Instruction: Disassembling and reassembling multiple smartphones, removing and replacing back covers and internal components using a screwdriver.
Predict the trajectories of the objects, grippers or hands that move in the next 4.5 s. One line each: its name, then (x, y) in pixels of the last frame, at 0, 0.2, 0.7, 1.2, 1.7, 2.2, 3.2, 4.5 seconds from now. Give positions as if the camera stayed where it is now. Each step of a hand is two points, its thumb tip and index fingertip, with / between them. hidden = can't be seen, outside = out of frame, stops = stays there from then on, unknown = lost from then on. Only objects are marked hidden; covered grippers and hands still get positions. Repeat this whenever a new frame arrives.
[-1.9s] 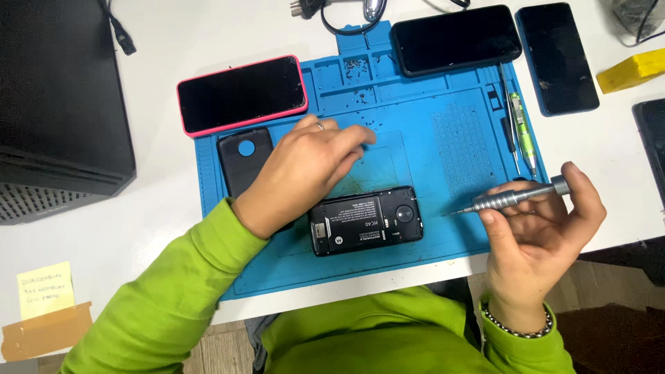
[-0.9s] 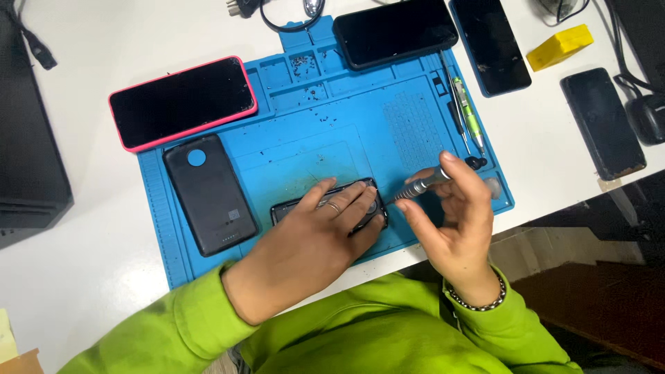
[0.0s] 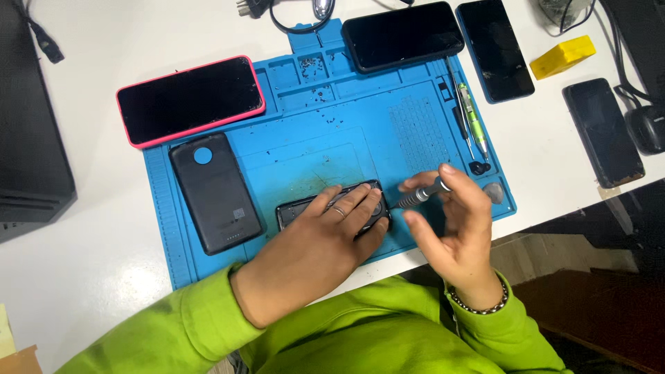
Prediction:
silver precision screwdriver: (421, 194) (417, 192) (415, 190) (414, 191) (412, 195) (407, 196) (414, 191) (410, 194)
right hand: (417, 211)/(442, 170) (408, 208)/(438, 166) (412, 206)/(429, 164) (407, 208)/(429, 166) (409, 209)/(426, 171) (393, 222)/(421, 176) (408, 208)/(435, 167) (411, 208)/(421, 170)

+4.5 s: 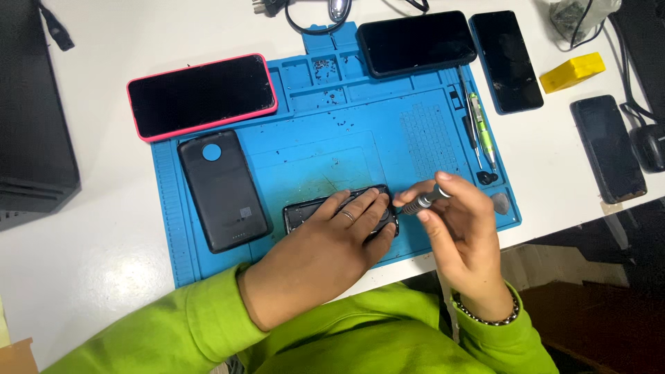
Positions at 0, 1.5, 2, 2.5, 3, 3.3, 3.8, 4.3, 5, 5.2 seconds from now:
silver precision screwdriver: (424, 201) (495, 189) (495, 192) (492, 190) (489, 190) (450, 198) (438, 198) (424, 204) (420, 211) (416, 204)
left hand: (370, 251)/(391, 224) (392, 206)/(398, 209) (393, 218)/(389, 203) (386, 214)/(379, 207) (386, 209)/(384, 216) (394, 236)/(389, 208) (390, 227)/(386, 202) (388, 222)/(383, 203) (389, 227)/(379, 207) (390, 225)/(382, 201)
right hand: (424, 214)/(438, 177) (482, 200)/(545, 164) (485, 203)/(548, 167) (481, 201)/(546, 163) (479, 201)/(544, 162) (438, 211)/(484, 169) (424, 212)/(468, 170) (412, 220)/(445, 184) (420, 220)/(437, 192) (396, 235)/(434, 186)

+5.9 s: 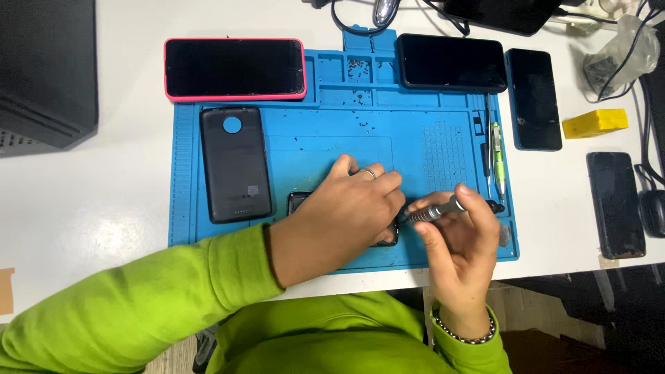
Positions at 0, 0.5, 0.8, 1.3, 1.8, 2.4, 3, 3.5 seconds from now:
silver precision screwdriver: (431, 212) (432, 214) (433, 214) (441, 214) (464, 220) (485, 216) (501, 229) (528, 217)
left hand: (390, 235)/(384, 212) (387, 238)/(384, 211) (388, 235)/(386, 212) (390, 238)/(385, 214) (406, 217)/(394, 225) (333, 132)/(334, 136) (354, 152)/(354, 153) (395, 190)/(394, 181)
right hand: (418, 226)/(459, 190) (422, 227)/(460, 195) (430, 224)/(461, 194) (437, 225)/(477, 197) (449, 229)/(510, 207) (467, 221)/(538, 206) (481, 232)/(555, 221) (522, 228)/(517, 215)

